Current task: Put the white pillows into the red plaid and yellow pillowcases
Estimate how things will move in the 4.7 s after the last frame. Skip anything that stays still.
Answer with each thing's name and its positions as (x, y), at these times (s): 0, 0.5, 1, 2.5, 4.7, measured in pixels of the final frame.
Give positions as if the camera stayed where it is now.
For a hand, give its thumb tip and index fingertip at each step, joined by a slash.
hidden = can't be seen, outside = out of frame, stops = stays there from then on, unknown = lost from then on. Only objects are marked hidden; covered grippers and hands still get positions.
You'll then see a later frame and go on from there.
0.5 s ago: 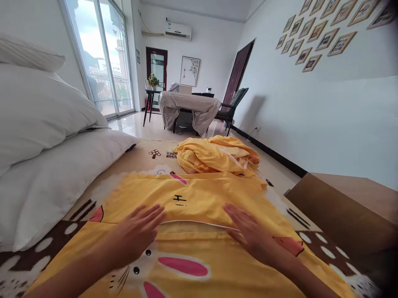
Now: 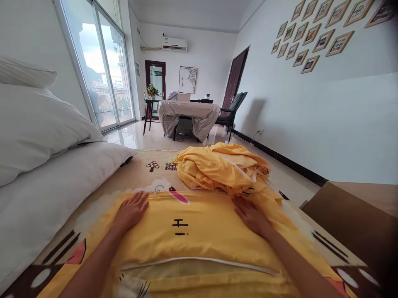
left hand: (148, 202)/(149, 193) (140, 199)/(140, 190) (135, 204)/(138, 197) (169, 208)/(169, 199) outside/(130, 268)
right hand: (234, 207)/(231, 198) (259, 207)/(261, 199) (268, 217)/(261, 213) (201, 210)/(199, 201) outside/(235, 279)

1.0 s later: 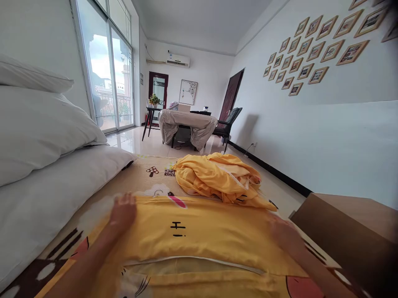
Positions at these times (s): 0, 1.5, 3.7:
left hand: (137, 205)/(139, 199) (168, 211)/(168, 203) (122, 288)/(135, 261)
right hand: (258, 222)/(252, 219) (198, 214)/(196, 206) outside/(228, 274)

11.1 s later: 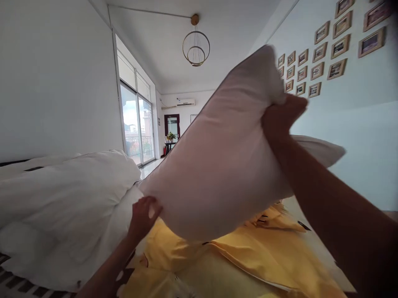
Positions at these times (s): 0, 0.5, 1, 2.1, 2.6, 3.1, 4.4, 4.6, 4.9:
white pillow: (227, 157) (313, 183) (284, 239) (256, 230) (271, 239) (273, 259) (266, 248) (261, 255) (257, 245)
left hand: (158, 206)/(156, 203) (197, 201)/(194, 196) (211, 220)/(205, 220) (214, 255)/(209, 242) (201, 242)/(206, 242) (202, 245)/(208, 250) (219, 258)/(226, 258) unknown

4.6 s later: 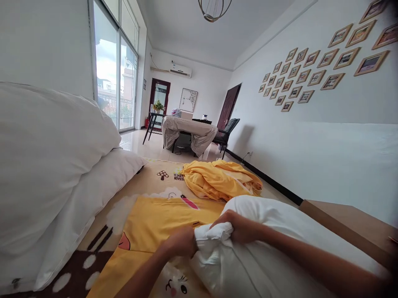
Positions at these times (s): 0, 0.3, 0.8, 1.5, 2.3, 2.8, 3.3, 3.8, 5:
yellow rabbit-print pillowcase: (160, 240) (160, 240) (160, 240) (160, 240) (160, 240) (160, 240) (211, 276) (189, 275) (175, 278)
white pillow: (286, 248) (276, 236) (292, 242) (286, 243) (305, 252) (348, 265) (354, 258) (295, 254) (269, 250)
right hand: (229, 235)/(219, 241) (224, 232)/(210, 230) (229, 237)/(217, 227) (237, 261)/(223, 209) (234, 277)/(217, 250) (275, 230)/(289, 238) (260, 217)/(261, 220) (239, 241)/(236, 242) (212, 236)/(208, 234)

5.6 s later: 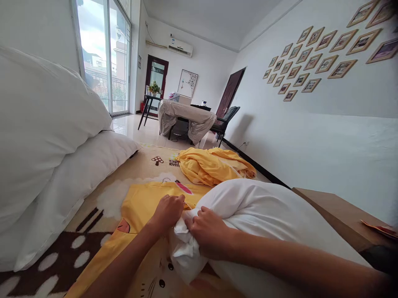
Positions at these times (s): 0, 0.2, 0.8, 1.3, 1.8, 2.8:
yellow rabbit-print pillowcase: (159, 252) (157, 257) (161, 257) (158, 258) (164, 264) (159, 239)
white pillow: (271, 236) (271, 239) (263, 241) (258, 245) (266, 248) (288, 249)
left hand: (182, 202)/(181, 207) (186, 202)/(185, 206) (184, 207)/(186, 211) (185, 201)/(183, 205) (193, 202)/(192, 211) (190, 288)/(179, 286)
right hand: (198, 241)/(192, 231) (193, 252)/(189, 238) (201, 225)/(195, 222) (209, 227)/(203, 226) (206, 219)/(202, 217) (201, 220)/(193, 213)

